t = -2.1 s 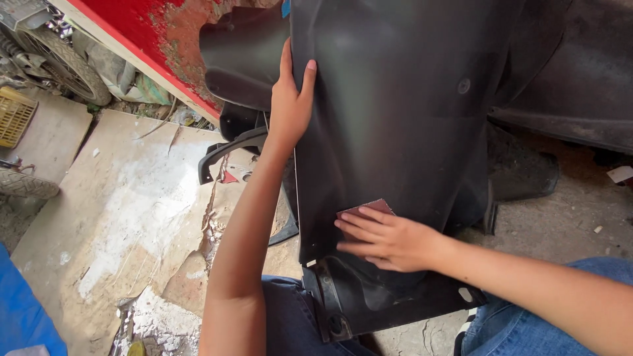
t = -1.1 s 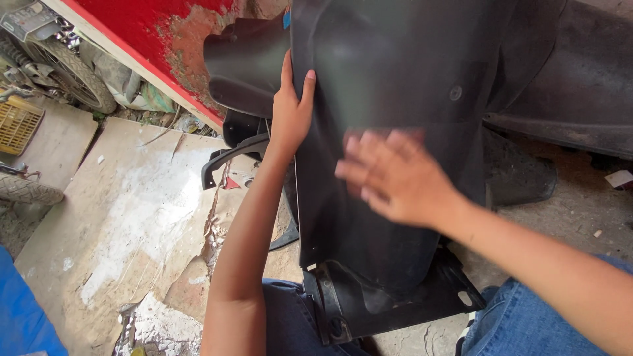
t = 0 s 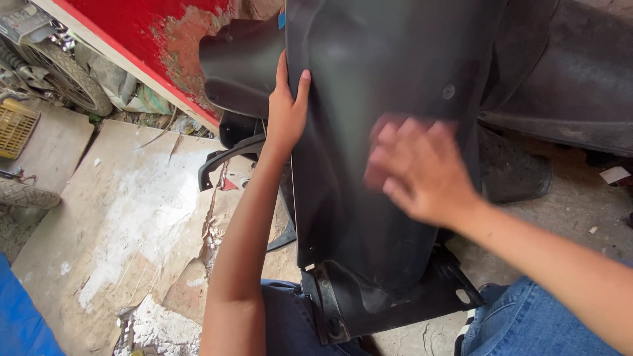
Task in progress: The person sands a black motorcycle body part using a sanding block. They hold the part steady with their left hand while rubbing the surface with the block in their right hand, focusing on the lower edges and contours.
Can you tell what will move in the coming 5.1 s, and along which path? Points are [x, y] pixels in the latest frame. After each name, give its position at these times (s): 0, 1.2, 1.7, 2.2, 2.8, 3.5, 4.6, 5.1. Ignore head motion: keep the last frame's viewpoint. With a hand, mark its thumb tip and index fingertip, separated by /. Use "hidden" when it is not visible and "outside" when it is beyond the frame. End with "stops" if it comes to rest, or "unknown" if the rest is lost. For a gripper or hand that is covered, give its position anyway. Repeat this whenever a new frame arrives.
reddish-brown sandpaper piece: [405, 153] [382, 195] [428, 146] [447, 131] [425, 167] [388, 234] [404, 125] [407, 115]
right hand: [387, 184]/[375, 151] [374, 224]/[347, 209] [417, 176]/[423, 137] [435, 168]/[454, 125] [411, 195]/[419, 160] [383, 258]/[362, 242] [380, 158]/[377, 120] [387, 143]/[380, 105]

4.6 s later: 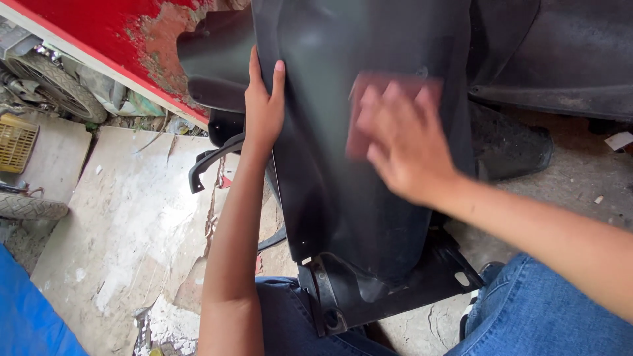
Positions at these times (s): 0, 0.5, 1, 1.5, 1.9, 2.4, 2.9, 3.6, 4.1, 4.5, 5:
reddish-brown sandpaper piece: [392, 116] [393, 105] [370, 157] [368, 223] [370, 212] [383, 144] [373, 155] [377, 200] [369, 241] [367, 246] [364, 219]
right hand: [370, 152]/[361, 114] [375, 137]/[363, 97] [359, 188]/[331, 168] [378, 254]/[340, 259] [376, 251]/[343, 248] [371, 190]/[346, 164] [369, 200]/[337, 178] [367, 237]/[333, 223] [376, 274]/[348, 275] [373, 266]/[339, 261] [376, 234]/[334, 229]

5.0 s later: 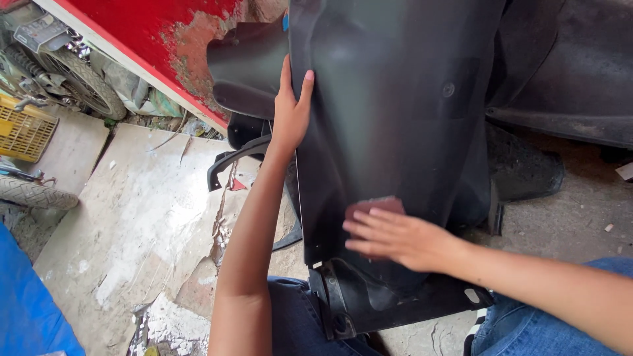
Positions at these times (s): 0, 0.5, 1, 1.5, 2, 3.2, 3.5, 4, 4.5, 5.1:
reddish-brown sandpaper piece: [376, 226] [389, 206] [393, 202] [413, 168] [427, 141] [439, 135] [384, 247] [418, 203] [431, 200] [414, 224]
right hand: [387, 242]/[347, 234] [376, 227]/[354, 203] [384, 224]/[360, 202] [398, 191]/[378, 167] [417, 179]/[407, 150] [426, 178]/[412, 162] [395, 270]/[365, 267] [410, 225]/[391, 222] [426, 226]/[416, 217] [403, 246]/[386, 235]

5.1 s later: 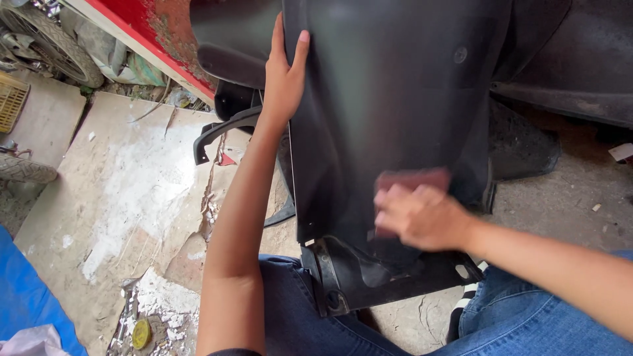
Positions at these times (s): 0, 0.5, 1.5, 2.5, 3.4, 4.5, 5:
black plastic motorcycle body panel: [390, 112] [389, 108] [391, 115] [395, 88] [399, 57] outside outside
reddish-brown sandpaper piece: [409, 203] [411, 177] [396, 168] [405, 162] [468, 109] [481, 6] [481, 9]
left hand: [303, 34]/[281, 11] [302, 30]/[277, 4] [306, 32]/[281, 7] [285, 65]/[259, 45] [298, 143]/[302, 153] [277, 51]/[303, 47] [288, 76]/[316, 74]
right hand: [397, 225]/[380, 213] [391, 199]/[374, 178] [370, 200]/[357, 167] [396, 178]/[419, 130] [467, 118]/[526, 81] [482, 11]/outside [478, 16]/outside

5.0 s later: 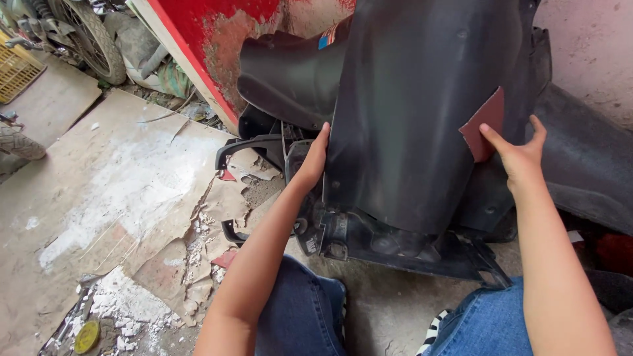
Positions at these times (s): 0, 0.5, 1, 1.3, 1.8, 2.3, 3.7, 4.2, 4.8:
black plastic motorcycle body panel: [427, 99] [417, 112] [408, 119] [407, 119] [402, 114] [400, 118] [395, 127] [399, 129] [404, 129]
reddish-brown sandpaper piece: [484, 126] [485, 130] [419, 156] [378, 209] [373, 200] [374, 187] [366, 197] [378, 167] [375, 184]
left hand: [327, 126]/[347, 131] [326, 140]/[322, 151] [325, 136]/[321, 149] [324, 134]/[322, 146] [318, 146]/[318, 144] [319, 156]/[316, 154] [321, 157]/[320, 158] [320, 157]/[315, 161] [320, 156]/[316, 162]
right hand: [483, 130]/[535, 116] [482, 136]/[521, 123] [418, 163]/[422, 139] [364, 225]/[358, 198] [364, 212]/[354, 191] [366, 203]/[362, 182] [358, 213]/[341, 187] [370, 190]/[358, 161] [367, 204]/[352, 179]

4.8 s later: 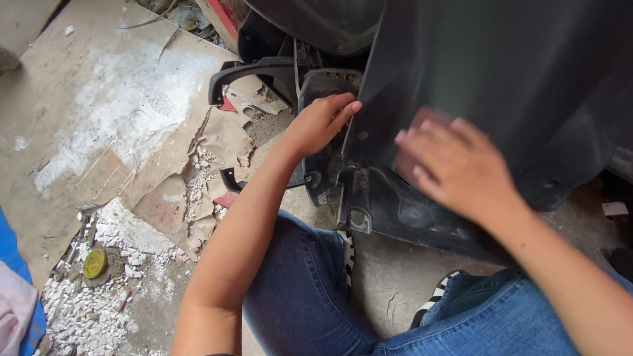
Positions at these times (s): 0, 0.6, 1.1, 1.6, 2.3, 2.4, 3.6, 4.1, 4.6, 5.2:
black plastic motorcycle body panel: [490, 71] [497, 73] [503, 78] [502, 80] [501, 76] [498, 77] [499, 75] [486, 77] stops
reddish-brown sandpaper piece: [431, 148] [437, 159] [426, 172] [447, 130] [431, 166] [457, 127] [456, 141] [420, 168] [442, 142] [421, 168]
left hand: [359, 104]/[351, 109] [361, 106]/[351, 111] [361, 108]/[347, 117] [360, 106]/[348, 118] [359, 107]/[349, 115] [361, 105]/[351, 111] [367, 76]/[376, 73] [368, 68]/[370, 77] [366, 65]/[371, 72] [354, 70]/[369, 68]
right hand: [416, 173]/[401, 140] [410, 187]/[396, 155] [406, 197]/[389, 165] [417, 162]/[401, 123] [410, 182]/[394, 143] [417, 162]/[408, 118] [413, 172]/[401, 135] [400, 193]/[376, 159] [408, 171]/[396, 131] [396, 190]/[381, 156]

